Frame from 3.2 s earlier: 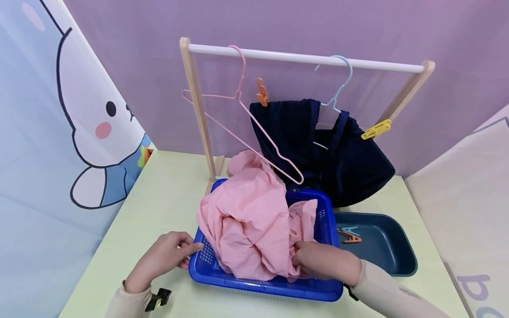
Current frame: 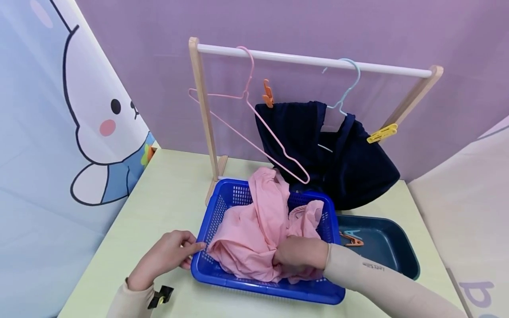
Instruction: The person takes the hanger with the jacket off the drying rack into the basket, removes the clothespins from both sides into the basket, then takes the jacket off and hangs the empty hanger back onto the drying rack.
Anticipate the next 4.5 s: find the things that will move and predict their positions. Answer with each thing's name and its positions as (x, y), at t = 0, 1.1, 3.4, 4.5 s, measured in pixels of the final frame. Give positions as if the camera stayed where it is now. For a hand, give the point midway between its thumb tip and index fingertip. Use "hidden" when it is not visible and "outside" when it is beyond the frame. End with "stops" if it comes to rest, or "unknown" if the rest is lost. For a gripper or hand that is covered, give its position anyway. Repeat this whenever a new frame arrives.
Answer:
right hand: (280, 277) (266, 189) (253, 263) (266, 198)

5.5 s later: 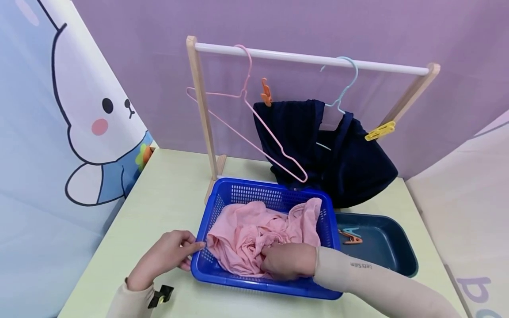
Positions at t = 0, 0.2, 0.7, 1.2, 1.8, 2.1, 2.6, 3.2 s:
pink garment: (258, 234) (259, 235) (259, 237) (271, 243) stops
left hand: (199, 248) (199, 249) (198, 236) (220, 223) (230, 210) (239, 200) (253, 184) unknown
right hand: (268, 277) (269, 277) (270, 262) (294, 251) (345, 199) (378, 167) (383, 153) unknown

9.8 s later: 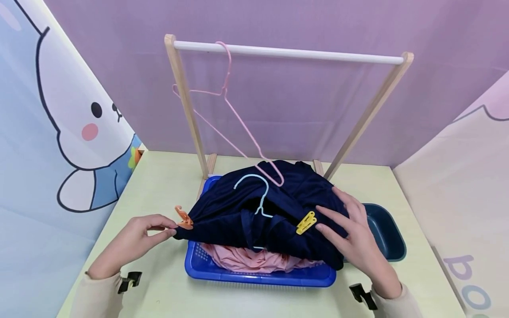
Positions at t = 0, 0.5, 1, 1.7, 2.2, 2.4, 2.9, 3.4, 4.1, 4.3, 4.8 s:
navy jacket: (270, 214) (271, 214) (271, 214) (273, 215) (273, 214) (273, 214) (273, 214) (273, 215) (273, 214) (262, 215) (283, 211)
light blue hanger: (261, 207) (261, 207) (262, 207) (262, 205) (262, 205) (262, 204) (262, 205) (262, 205) (262, 204) (262, 204) (266, 193)
yellow clothespin: (306, 223) (306, 223) (306, 224) (346, 210) (375, 210) (377, 213) (376, 217) (365, 226) stops
right hand: (318, 220) (314, 220) (314, 223) (358, 210) (385, 215) (384, 218) (382, 219) (378, 215) (298, 204) (267, 209) (200, 211)

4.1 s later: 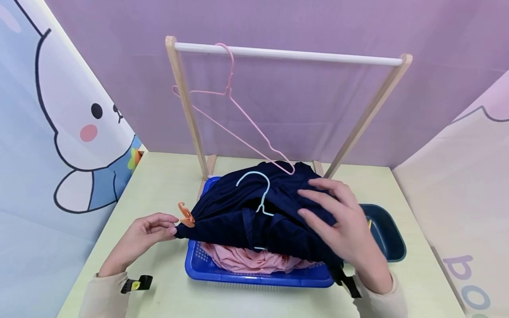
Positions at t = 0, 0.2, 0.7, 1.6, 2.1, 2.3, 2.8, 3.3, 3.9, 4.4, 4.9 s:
navy jacket: (273, 215) (262, 215) (283, 211) (277, 214) (277, 214) (279, 214) (265, 215) (273, 215) stops
light blue hanger: (262, 204) (262, 204) (266, 194) (263, 203) (263, 203) (263, 203) (264, 195) (263, 204) stops
orange clothespin: (186, 215) (186, 215) (186, 215) (185, 212) (182, 212) (191, 213) (240, 209) (303, 201) (363, 201) (374, 212) (370, 215)
right hand: (299, 204) (267, 209) (201, 211) (181, 217) (180, 217) (187, 219) (239, 214) (305, 205) (364, 205) (377, 213) (375, 214)

